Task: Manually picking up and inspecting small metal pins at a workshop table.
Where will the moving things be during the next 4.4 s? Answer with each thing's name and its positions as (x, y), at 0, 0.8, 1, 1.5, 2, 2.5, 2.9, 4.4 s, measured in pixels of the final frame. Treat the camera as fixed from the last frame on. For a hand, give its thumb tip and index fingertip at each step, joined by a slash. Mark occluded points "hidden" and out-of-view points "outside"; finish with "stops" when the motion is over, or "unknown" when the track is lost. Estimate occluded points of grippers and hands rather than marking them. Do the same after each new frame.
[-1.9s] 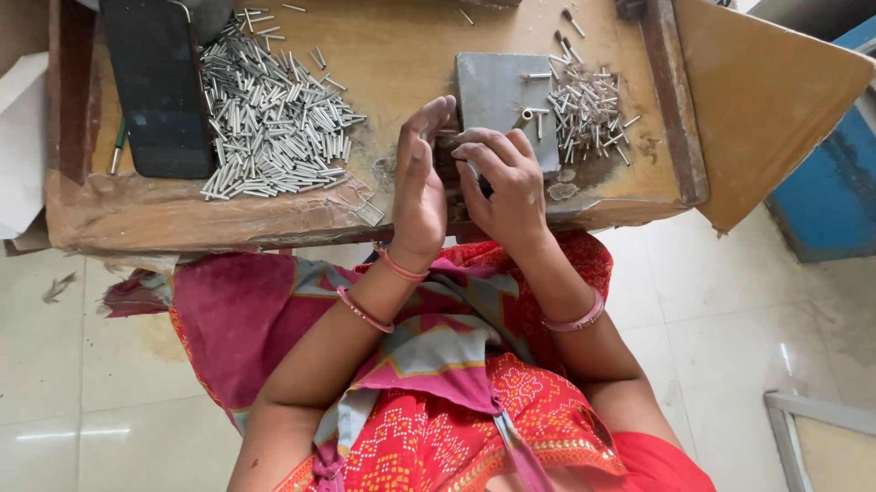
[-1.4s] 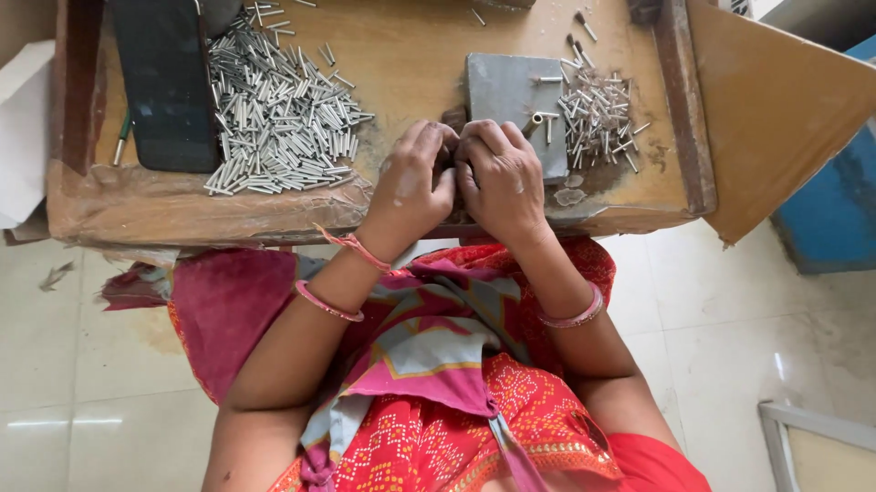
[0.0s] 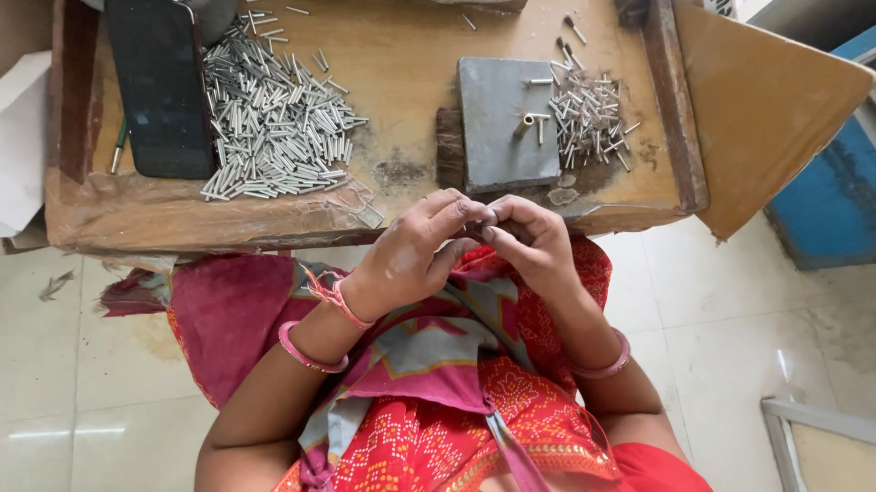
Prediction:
small tuft of brown bristles: (480, 224) (465, 192) (461, 185) (452, 166) (482, 212) hidden hidden hidden
left hand: (462, 241)/(483, 217) (407, 180)/(402, 150) (417, 182)/(430, 158) (442, 172)/(437, 163) (465, 209)/(463, 205) (415, 204)/(415, 196) (336, 153)/(335, 143) (474, 238)/(470, 229)
right hand: (491, 229)/(491, 218) (464, 183)/(461, 173) (457, 166)/(455, 159) (463, 166)/(466, 156) (479, 241)/(476, 236) (475, 223)/(477, 217) (480, 209)/(479, 202) (505, 236)/(505, 230)

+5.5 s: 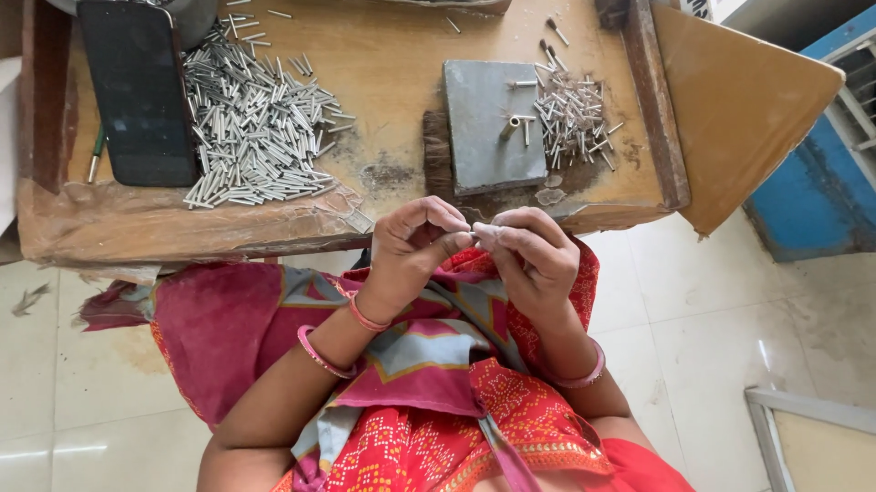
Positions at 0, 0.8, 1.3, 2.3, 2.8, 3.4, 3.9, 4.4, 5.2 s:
small silver metal pin: (474, 235) (475, 232) (478, 231) (470, 240) (442, 211) (451, 225) (460, 238) (461, 241) (468, 244)
left hand: (467, 240)/(459, 233) (475, 233)/(468, 231) (472, 238)/(474, 232) (460, 245)/(462, 235) (428, 251)/(431, 234) (415, 226)/(431, 181) (451, 239)/(447, 233) (451, 244)/(442, 240) (462, 247)/(447, 245)
right hand: (487, 234)/(486, 224) (487, 238)/(498, 228) (486, 237)/(499, 221) (485, 239)/(488, 224) (451, 210)/(455, 206) (449, 222)/(451, 189) (471, 238)/(476, 232) (467, 242)/(472, 228) (477, 244)/(483, 239)

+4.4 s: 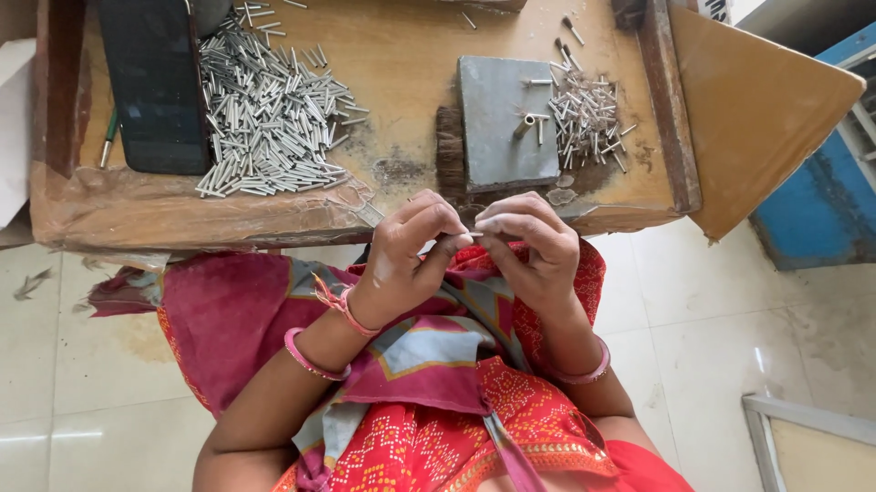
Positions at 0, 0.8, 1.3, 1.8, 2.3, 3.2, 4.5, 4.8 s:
left hand: (465, 237)/(456, 232) (476, 240)/(462, 237) (478, 231)/(469, 223) (462, 175)/(472, 98) (452, 162)/(464, 84) (454, 163)/(463, 88) (451, 113)/(450, 86) (442, 63)/(445, 76)
right hand: (480, 236)/(487, 221) (491, 238)/(498, 232) (493, 219)/(499, 217) (604, 8)/outside outside outside (547, 227)/(545, 226) (471, 112)/(468, 103)

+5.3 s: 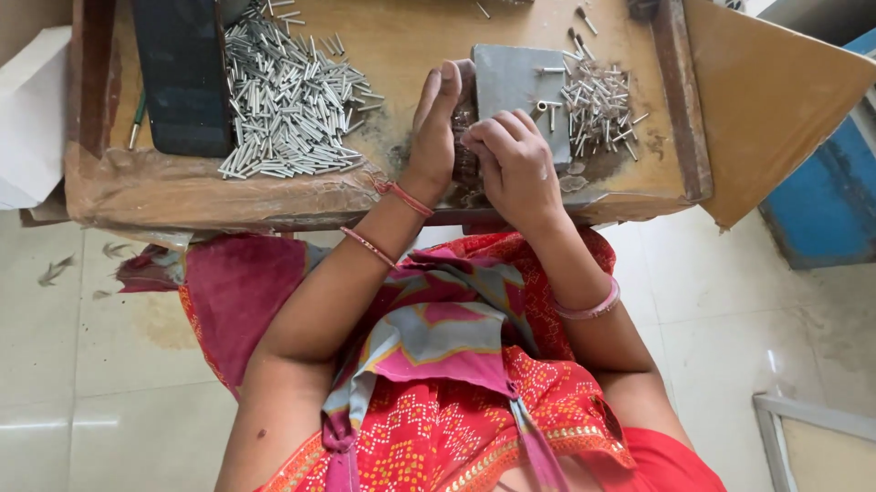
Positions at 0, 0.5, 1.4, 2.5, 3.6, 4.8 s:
left hand: (441, 71)/(471, 70) (443, 78)/(472, 79) (513, 172)/(458, 106) (502, 129)/(502, 126) (454, 96)/(450, 67) (488, 222)/(484, 225)
right hand: (478, 146)/(473, 137) (469, 184)/(467, 167) (526, 185)/(529, 176) (507, 114)/(507, 119) (495, 209)/(498, 207) (496, 231)/(508, 220)

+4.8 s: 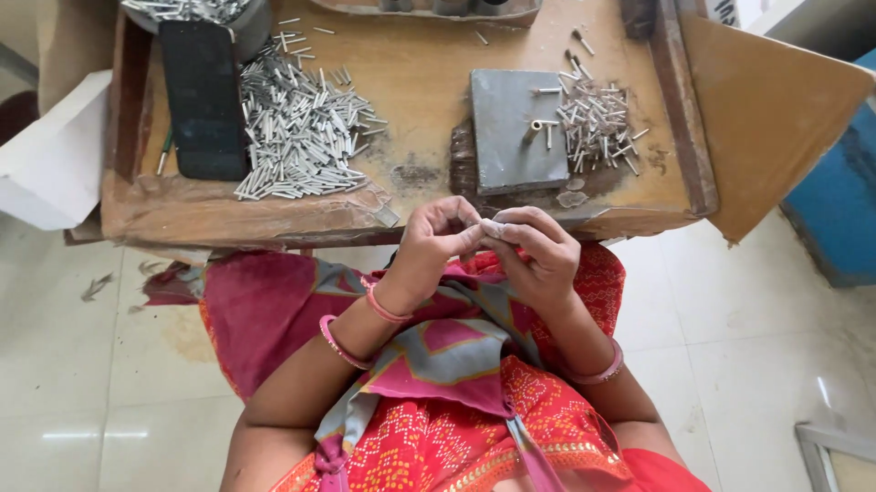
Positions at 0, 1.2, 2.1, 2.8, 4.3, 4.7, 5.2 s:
left hand: (479, 228)/(476, 231) (500, 226)/(509, 212) (504, 244)/(497, 236) (505, 248)/(500, 242) (518, 244)/(523, 233) (516, 254)/(516, 247) (518, 263)/(521, 260)
right hand: (486, 236)/(495, 224) (527, 218)/(519, 220) (531, 243)/(533, 236) (520, 248)/(526, 235) (522, 249)/(550, 221) (529, 248)/(538, 242) (533, 251)/(539, 246)

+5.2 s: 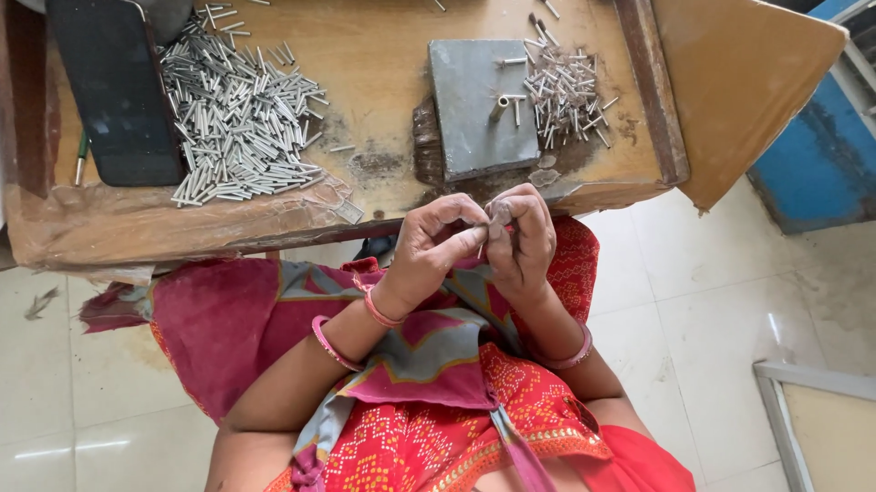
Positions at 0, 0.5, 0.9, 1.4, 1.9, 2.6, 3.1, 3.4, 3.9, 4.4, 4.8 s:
small silver metal pin: (481, 216) (479, 215) (472, 214) (465, 213) (457, 212) (469, 213) (493, 150) hidden hidden hidden hidden
left hand: (480, 234)/(483, 231) (468, 226)/(470, 217) (419, 236)/(422, 224) (413, 203)/(423, 176) (449, 215)/(445, 208) (464, 218)/(452, 216) (446, 158)/(442, 143) (432, 134)/(428, 110) (382, 78)/(415, 76) (407, 123)/(409, 116) (417, 146)/(413, 137)
right hand: (494, 220)/(499, 214) (490, 219)/(496, 208) (444, 193)/(448, 189) (449, 196)/(443, 171) (466, 215)/(474, 203) (479, 215)/(483, 206) (511, 147)/(513, 150) (487, 153)/(496, 143) (436, 164)/(436, 153) (431, 137)/(429, 126) (430, 140)/(433, 128)

